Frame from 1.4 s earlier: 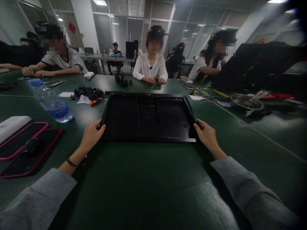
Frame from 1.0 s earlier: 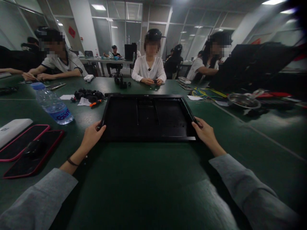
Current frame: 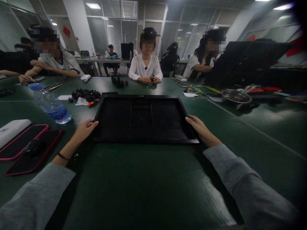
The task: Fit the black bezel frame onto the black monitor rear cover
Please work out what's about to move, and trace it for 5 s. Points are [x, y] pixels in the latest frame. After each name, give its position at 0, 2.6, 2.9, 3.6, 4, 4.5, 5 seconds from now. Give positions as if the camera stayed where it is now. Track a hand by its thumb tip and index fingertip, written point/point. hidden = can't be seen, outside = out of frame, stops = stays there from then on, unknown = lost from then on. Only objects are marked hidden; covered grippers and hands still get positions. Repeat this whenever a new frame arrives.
black monitor bezel frame: [142, 118] [225, 90] [186, 86] [140, 117] [147, 98] [142, 109] [142, 115]
black monitor rear cover: [142, 118] [222, 114] stops
right hand: [185, 118]/[184, 115] [228, 115]/[254, 103] [218, 114]/[244, 101] [183, 124]/[189, 115] [194, 117]/[199, 109] [184, 120]/[185, 121] [184, 120]/[185, 119]

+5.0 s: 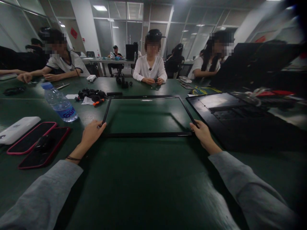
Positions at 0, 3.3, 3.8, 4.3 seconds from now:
black monitor bezel frame: [146, 115] [158, 95] [150, 102] [150, 107]
black monitor rear cover: [230, 118] hidden [145, 115] [145, 115]
left hand: [106, 124]/[105, 125] [116, 124]/[114, 121] [117, 126]/[115, 123] [116, 129]/[114, 124]

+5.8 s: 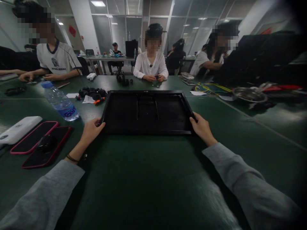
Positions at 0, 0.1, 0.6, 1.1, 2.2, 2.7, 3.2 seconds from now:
left hand: [104, 123]/[103, 120] [105, 124]/[103, 120] [107, 122]/[103, 119] [107, 123]/[103, 119] [107, 122]/[104, 119] [110, 121]/[106, 112] [115, 126]/[112, 115]

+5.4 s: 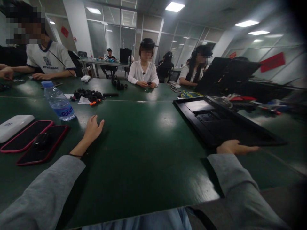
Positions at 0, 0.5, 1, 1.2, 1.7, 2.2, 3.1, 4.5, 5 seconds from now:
black monitor bezel frame: hidden hidden [185, 96] [153, 101] [140, 106] [144, 94] [144, 98] [147, 98] [148, 97]
left hand: [103, 121]/[98, 116] [103, 121]/[99, 115] [101, 118]/[95, 112] [98, 115]/[88, 109] [101, 115]/[100, 120] [93, 111]/[93, 116] [101, 118]/[98, 113] [103, 118]/[99, 110] [104, 117]/[99, 109]

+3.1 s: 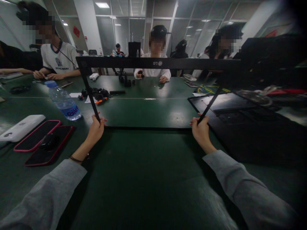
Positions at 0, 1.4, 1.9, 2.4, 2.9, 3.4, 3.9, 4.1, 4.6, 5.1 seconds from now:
black monitor bezel frame: [152, 96] [155, 95] [156, 94] [156, 92] [150, 104] [148, 114] [147, 118] stops
left hand: [104, 118]/[101, 113] [107, 119]/[103, 110] [107, 118]/[102, 109] [106, 117]/[101, 108] [105, 118]/[105, 115] [107, 122]/[107, 123] [107, 123]/[106, 121] [113, 124]/[114, 119] [123, 136]/[121, 129] [123, 133]/[118, 130]
right hand: [193, 117]/[197, 115] [196, 117]/[199, 113] [198, 117]/[201, 113] [200, 116]/[204, 112] [196, 118]/[199, 114] [192, 123]/[193, 120] [190, 124]/[189, 121] [190, 124]/[191, 121] [192, 124]/[192, 120] unknown

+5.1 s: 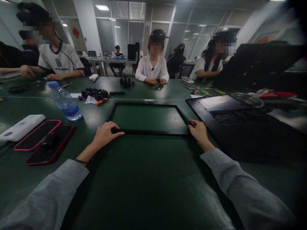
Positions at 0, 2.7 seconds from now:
black monitor bezel frame: [147, 118] [154, 95]
left hand: [123, 133]/[118, 130] [117, 124]/[114, 121]

